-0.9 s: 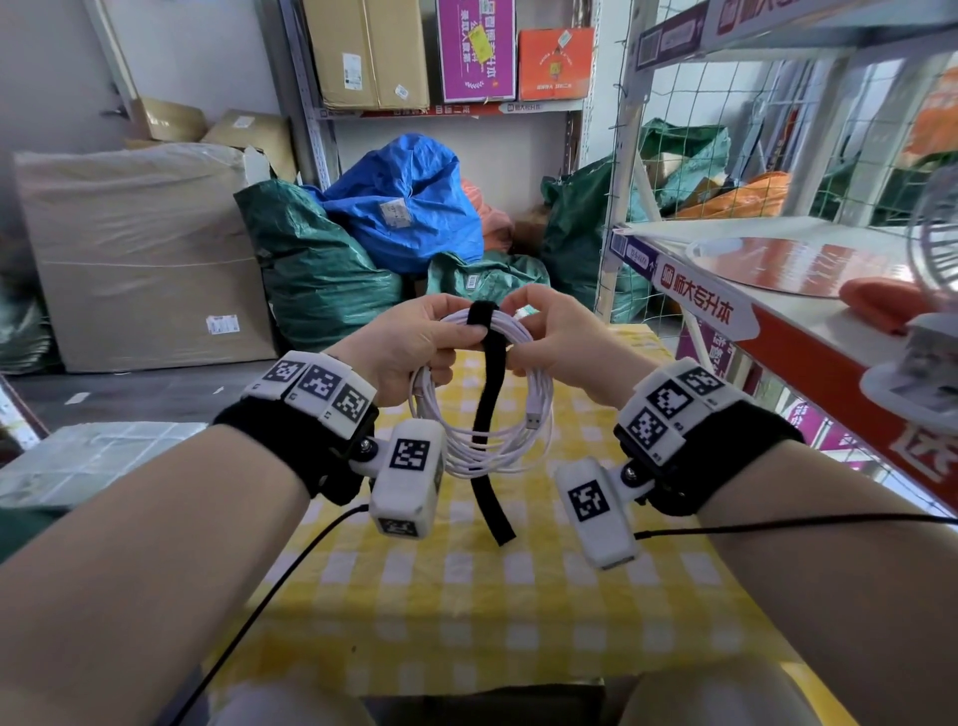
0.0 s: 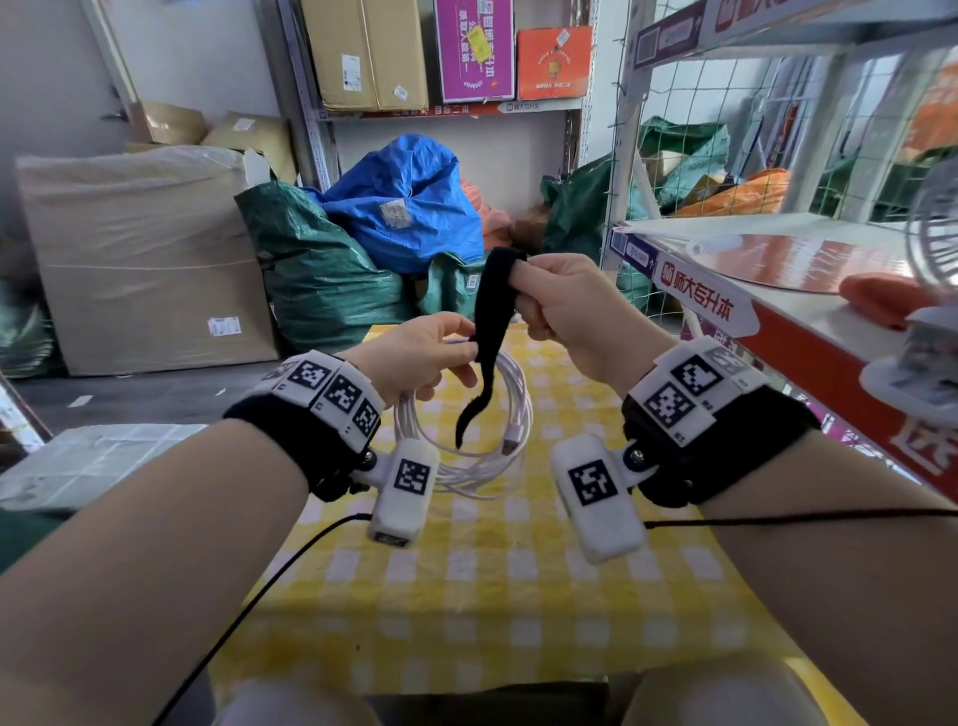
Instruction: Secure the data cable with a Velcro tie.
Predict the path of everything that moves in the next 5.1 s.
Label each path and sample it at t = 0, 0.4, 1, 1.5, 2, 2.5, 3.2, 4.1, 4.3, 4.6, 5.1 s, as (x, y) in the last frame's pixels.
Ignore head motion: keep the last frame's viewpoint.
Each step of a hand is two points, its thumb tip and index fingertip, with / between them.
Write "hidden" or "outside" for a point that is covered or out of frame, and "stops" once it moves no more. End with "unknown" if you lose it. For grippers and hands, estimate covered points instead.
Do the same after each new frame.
coiled white data cable: (465, 415) (471, 427) (478, 407) (477, 402) (478, 399) (462, 427) (493, 413) (480, 413) (475, 414) (465, 415) (476, 418)
black Velcro tie: (493, 322) (534, 328) (503, 378) (495, 371) (494, 370) (513, 335) (503, 347) (485, 369) (486, 370) (500, 332) (498, 357)
left hand: (481, 346)/(485, 341) (489, 358)/(499, 349) (485, 356)/(502, 338) (476, 348)/(487, 335) (475, 341)/(488, 334) (479, 361)/(478, 369) (496, 363)/(503, 353) (483, 357)/(477, 355) (471, 342)/(479, 350) (457, 337)/(460, 355) (467, 339)/(476, 355)
right hand: (492, 264)/(509, 301) (526, 277)/(506, 323) (497, 326)/(484, 369) (515, 384)/(485, 339) (483, 339)/(494, 318) (524, 284)/(527, 307) (525, 366)/(520, 375) (479, 369)/(475, 363) (483, 354)/(482, 351) (508, 294)/(516, 312) (502, 338)/(519, 348)

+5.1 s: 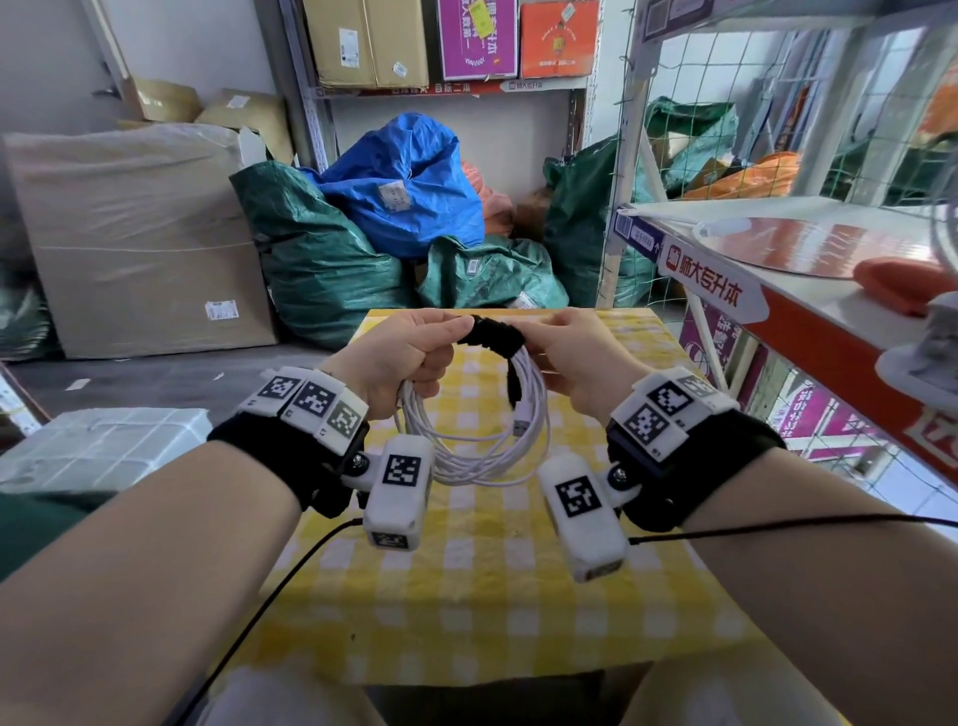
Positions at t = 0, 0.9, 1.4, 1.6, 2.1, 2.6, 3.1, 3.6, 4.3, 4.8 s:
coiled white data cable: (474, 404) (469, 398) (455, 423) (465, 420) (475, 415) (477, 419) (485, 420) (505, 405) (501, 365) (505, 375)
black Velcro tie: (498, 341) (480, 325) (494, 339) (502, 333) (511, 347) (495, 355) (496, 355) (531, 352) (503, 334) (505, 350)
left hand: (466, 323)/(475, 339) (452, 313)/(443, 330) (468, 338)/(466, 353) (482, 334)/(484, 345) (488, 331)/(477, 333) (493, 328)/(482, 354) (487, 335)/(485, 368) (473, 375)/(482, 387) (468, 367)/(474, 367) (472, 386)/(477, 376)
right hand: (503, 322)/(520, 333) (472, 342)/(483, 321) (487, 302)/(494, 316) (486, 296)/(489, 314) (493, 307)/(496, 323) (474, 335)/(486, 341) (461, 384)/(484, 339) (513, 342)/(519, 352) (525, 359)/(521, 353) (534, 370)/(522, 369)

